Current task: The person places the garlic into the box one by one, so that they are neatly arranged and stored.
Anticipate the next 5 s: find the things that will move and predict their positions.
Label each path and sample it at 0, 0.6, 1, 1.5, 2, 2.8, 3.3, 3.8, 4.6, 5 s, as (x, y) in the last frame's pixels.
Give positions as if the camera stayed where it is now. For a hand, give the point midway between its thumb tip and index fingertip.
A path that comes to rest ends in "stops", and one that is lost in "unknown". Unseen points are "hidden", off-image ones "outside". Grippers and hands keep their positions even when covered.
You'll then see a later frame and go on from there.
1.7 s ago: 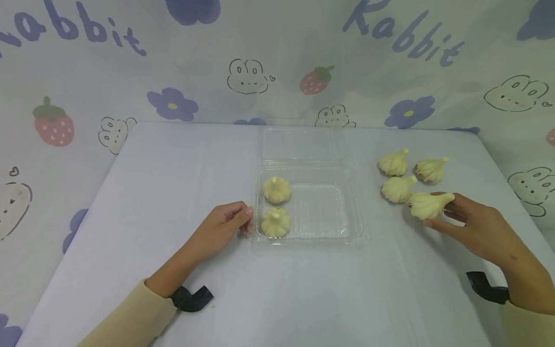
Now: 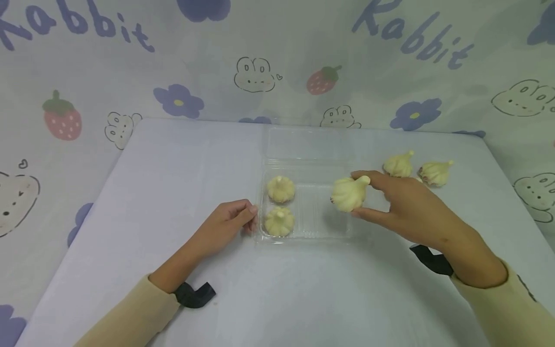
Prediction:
white garlic bulb: (349, 194) (322, 197) (316, 196) (313, 192) (310, 192) stops
right hand: (350, 197) (325, 202) (319, 200) (316, 193) (312, 194) stops

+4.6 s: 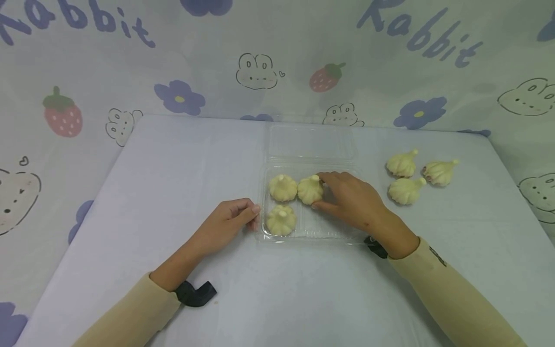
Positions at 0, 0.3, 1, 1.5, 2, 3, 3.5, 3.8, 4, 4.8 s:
right hand: (312, 192) (312, 192) (329, 187) (359, 183) (394, 184) (416, 185) (408, 190) (407, 191) (411, 189) (412, 189)

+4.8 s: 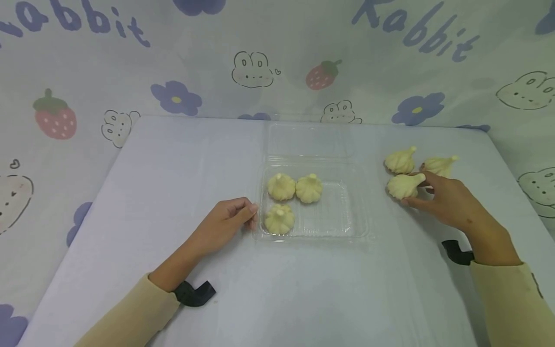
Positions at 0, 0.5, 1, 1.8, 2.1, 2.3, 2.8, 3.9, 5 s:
white garlic bulb: (403, 186) (403, 187) (404, 187) (402, 187) (398, 182) (391, 182) (368, 190) (318, 214) (309, 218)
right hand: (410, 186) (410, 185) (410, 186) (405, 193) (404, 195) (399, 195) (373, 197) (321, 217) (315, 217)

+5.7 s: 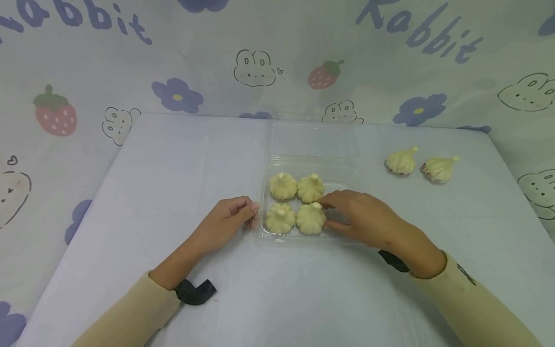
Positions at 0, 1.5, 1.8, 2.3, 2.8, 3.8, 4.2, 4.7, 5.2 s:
right hand: (319, 217) (321, 216) (325, 215) (339, 208) (381, 190) (449, 155) (451, 159) (441, 166) (439, 171)

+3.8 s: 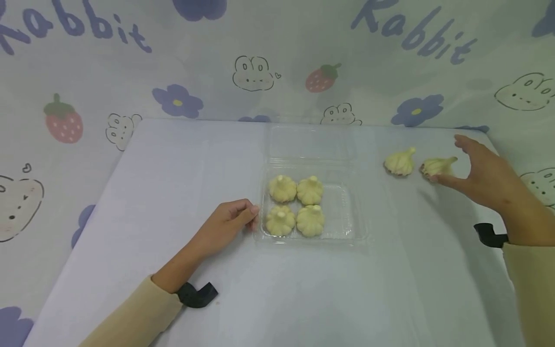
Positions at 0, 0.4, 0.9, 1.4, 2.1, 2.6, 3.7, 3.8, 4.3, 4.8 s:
white garlic bulb: (437, 169) (437, 169) (436, 170) (436, 170) (437, 172) (439, 172) (421, 169) (417, 170) (390, 172) (360, 180)
right hand: (446, 155) (449, 159) (440, 166) (438, 171) (439, 170) (441, 174) (421, 173) (417, 174) (392, 178) (360, 184)

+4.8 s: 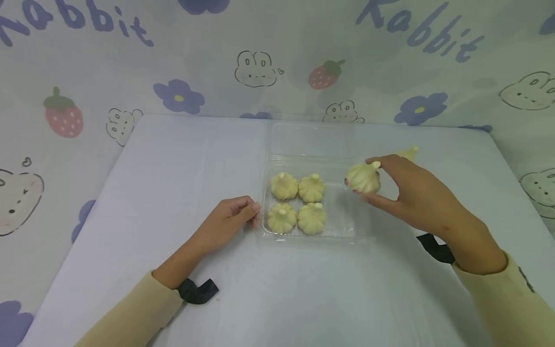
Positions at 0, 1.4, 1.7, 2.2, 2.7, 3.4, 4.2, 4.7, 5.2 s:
white garlic bulb: (363, 178) (337, 191) stops
right hand: (363, 183) (338, 195) (338, 191) (337, 189) (338, 188) (347, 187) (381, 178) (406, 165) (421, 152)

